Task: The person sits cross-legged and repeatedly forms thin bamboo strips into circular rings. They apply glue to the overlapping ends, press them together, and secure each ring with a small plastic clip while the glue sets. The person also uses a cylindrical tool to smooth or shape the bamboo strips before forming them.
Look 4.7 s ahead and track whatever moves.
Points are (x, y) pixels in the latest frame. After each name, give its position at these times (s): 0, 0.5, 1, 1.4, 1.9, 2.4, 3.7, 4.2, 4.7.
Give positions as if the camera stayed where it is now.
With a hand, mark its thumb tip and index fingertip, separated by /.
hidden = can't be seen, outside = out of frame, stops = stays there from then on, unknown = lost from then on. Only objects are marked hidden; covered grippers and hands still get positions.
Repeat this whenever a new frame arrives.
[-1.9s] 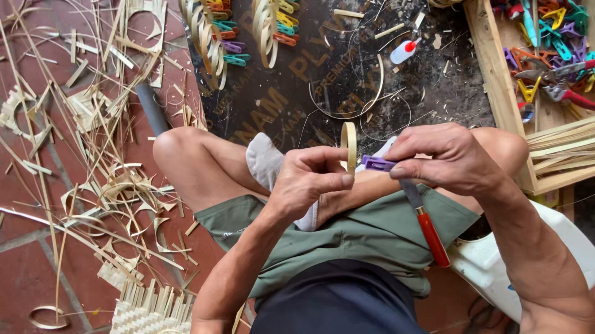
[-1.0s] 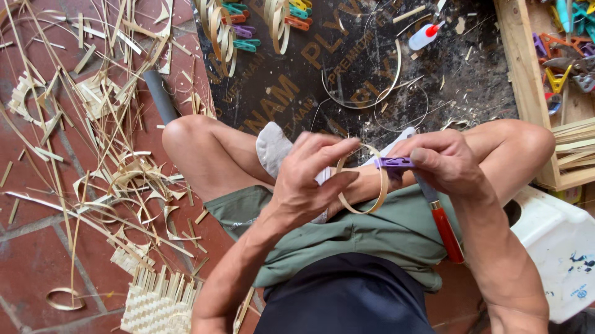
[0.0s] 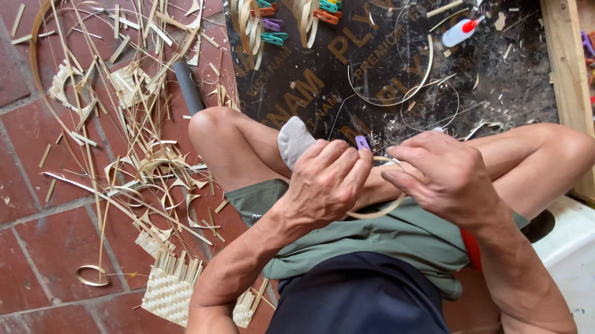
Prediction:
bamboo ring: (374, 187) (367, 176) (363, 151) (360, 142) (338, 62) (307, 4) stops
purple plastic clip: (363, 145) (360, 132) (353, 108) (356, 111) (341, 42) outside stops
curved bamboo strip ring: (400, 98) (400, 98) (400, 98) (400, 98) (400, 98) (400, 98) (393, 173) (366, 172) (338, 152)
left hand: (362, 177)/(365, 152) (360, 162)/(361, 139) (356, 131)/(354, 118) (353, 118)/(345, 107) (294, 103)/(289, 86) (291, 111)/(283, 94) (318, 99)/(336, 89) (326, 131)/(328, 127) (317, 154)/(323, 145)
right hand: (393, 169)/(396, 152) (384, 156)/(389, 158) (375, 131)/(383, 131) (378, 123)/(378, 110) (358, 51)/(359, 48) (350, 39)/(353, 37) (486, 125)/(480, 114) (420, 136)/(413, 131) (355, 148)/(350, 145)

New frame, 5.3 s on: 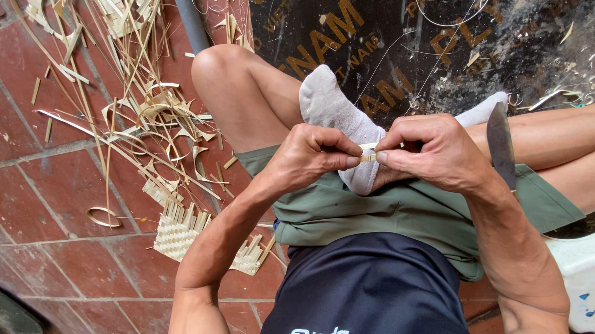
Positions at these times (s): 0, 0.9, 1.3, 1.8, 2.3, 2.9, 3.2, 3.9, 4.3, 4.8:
curved bamboo strip ring: (369, 152) (382, 139) (372, 125) (355, 136) (358, 129) (355, 99) (366, 80) (392, 67) (396, 68) (398, 67)
glue bottle with red cap: outside outside outside outside outside outside outside (498, 102) (501, 103) (508, 93)
left hand: (356, 161)/(360, 154) (359, 154)/(362, 147) (372, 165)/(366, 159) (368, 171)/(362, 147) (367, 163)/(369, 144) (373, 128)/(368, 105) (384, 110)/(378, 84) (403, 104)/(401, 71) (404, 105)/(406, 71) (407, 103)/(406, 69)
right hand: (384, 157)/(382, 153) (387, 160)/(383, 153) (381, 155)/(378, 159) (372, 169)/(375, 169) (369, 153)/(383, 158) outside outside (475, 113)/(491, 61) (483, 116)/(493, 65) (492, 107)/(504, 56)

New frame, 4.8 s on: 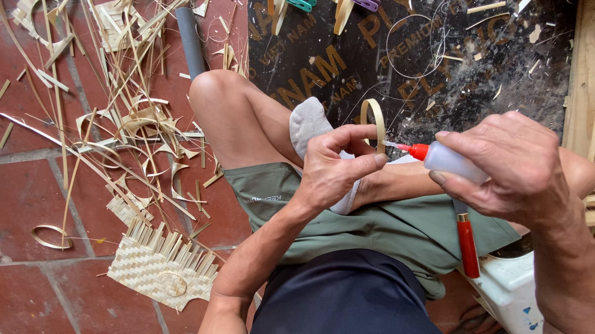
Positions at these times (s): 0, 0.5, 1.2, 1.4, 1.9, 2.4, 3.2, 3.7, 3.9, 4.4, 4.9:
curved bamboo strip ring: (373, 127) (368, 139) (404, 141) (417, 140) (434, 150) (435, 169) (412, 193) (409, 230) (411, 227) (402, 193) (395, 180)
glue bottle with red cap: (451, 161) (488, 67) (495, 50) stops
yellow plastic clip: outside outside outside outside (501, 166) (449, 195) (442, 189) (421, 191) (417, 187) (396, 148) (394, 135)
left hand: (381, 159)/(381, 133) (368, 159)/(369, 138) (403, 159)/(404, 136) (416, 161)/(419, 140) (429, 180)/(433, 157) (431, 199)/(439, 180) (422, 187)/(434, 153) (420, 212)/(425, 193) (417, 207)/(423, 193) (395, 176)/(400, 158) (397, 157)/(396, 142)
right hand: (441, 168)/(447, 135) (469, 78)/(489, 52) outside outside (522, 182)/(514, 155) (471, 208)/(454, 182) (465, 187)/(442, 180) (425, 167)/(410, 183) (416, 159)/(400, 177) (417, 173)/(426, 163) (413, 151)/(425, 154)

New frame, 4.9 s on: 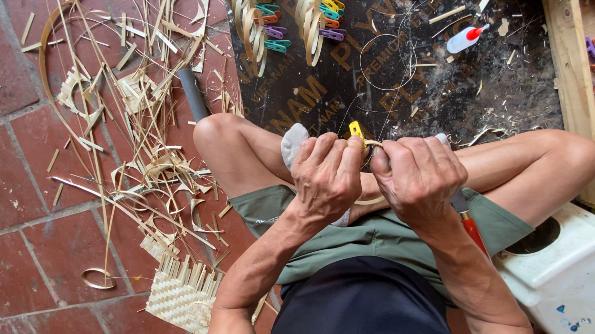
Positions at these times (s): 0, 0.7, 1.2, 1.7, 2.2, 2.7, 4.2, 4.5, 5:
curved bamboo strip ring: (365, 173) (358, 171) (360, 169) (346, 142) (328, 59) (310, 42) (305, 16) stops
yellow plastic clip: (356, 132) (346, 134) (348, 132) (349, 122) (338, 55) (326, 32) (326, 9) stops
left hand: (363, 151)/(357, 137) (352, 153)/(347, 140) (355, 148)/(350, 140) (338, 123)/(337, 119) (299, 110)/(298, 100) (305, 115)/(303, 106) (293, 124)/(294, 135) (289, 124)/(290, 133) (282, 124)/(285, 131)
right hand: (379, 144)/(388, 144) (370, 145)/(377, 142) (367, 143)/(376, 139) (358, 133)/(360, 123) (346, 57)/(344, 55) (331, 27)/(332, 30) outside outside outside

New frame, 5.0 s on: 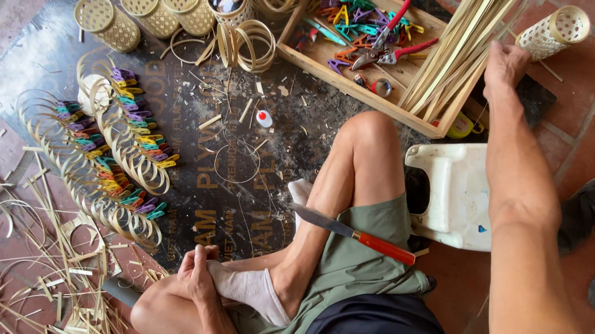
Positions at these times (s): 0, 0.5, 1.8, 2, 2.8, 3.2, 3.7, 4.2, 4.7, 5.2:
long thin bamboo strip: hidden (505, 38) (495, 27) (438, 63) (311, 164) (289, 168) (286, 167) (341, 86) (312, 101) (286, 168)
gray plastic pipe: (123, 291) (123, 291) (123, 291) (123, 291) (123, 291) (123, 291) (123, 291) (123, 291) (123, 291) (116, 313)
left hand: (198, 248)/(206, 250) (198, 245)/(206, 247) (198, 241)/(207, 243) (202, 235)/(196, 230) (241, 206)/(246, 198) (235, 207)/(241, 202) (229, 214)/(235, 208) (246, 202)/(251, 193) (107, 305)/(107, 299) (111, 303)/(112, 306)
right hand: (493, 43)/(493, 49) (502, 19)/(527, 20) (490, 7)/(478, 13) (407, 65)/(396, 52) (268, 192)/(270, 190) (252, 197)/(253, 198) (245, 204)/(242, 202) (306, 136)/(312, 135) (299, 137)/(302, 136) (242, 178)/(232, 170)

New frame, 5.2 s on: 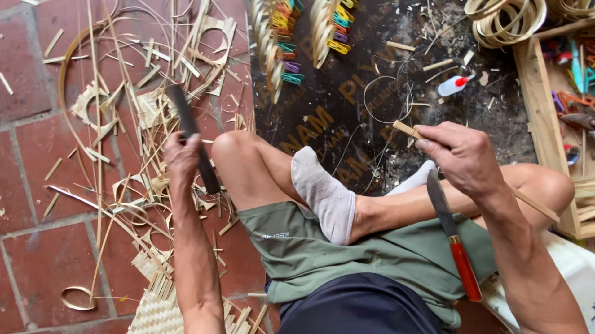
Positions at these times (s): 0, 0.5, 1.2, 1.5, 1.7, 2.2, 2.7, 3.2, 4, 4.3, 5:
long thin bamboo strip: (476, 171) (462, 188) (485, 210) (497, 181) (510, 186) (487, 229) (436, 213) (377, 181) (395, 194) (428, 211) (389, 251)
gray plastic pipe: (193, 139) (361, 143) (362, 177) (352, 163) (359, 160) (381, 155) (395, 191) (392, 217) (374, 119) (384, 136) (396, 229)
left hand: (198, 129)/(192, 130) (351, 164)/(352, 140) (360, 173)/(369, 175) (348, 165)/(355, 163) (357, 163)/(366, 159) (363, 157)/(381, 161) (365, 195)/(404, 205) (367, 211)/(406, 231) (370, 145)/(349, 114) (369, 165)/(357, 129) (375, 225)/(426, 249)
right hand: (421, 141)/(418, 127) (396, 173)/(395, 154) (397, 197)/(402, 179) (445, 194)/(425, 180) (477, 181)/(454, 176) (504, 229)/(487, 210) (528, 187)/(503, 187) (376, 156)/(364, 167) (361, 174)/(378, 162) (441, 222)/(435, 200) (414, 182)/(402, 182)

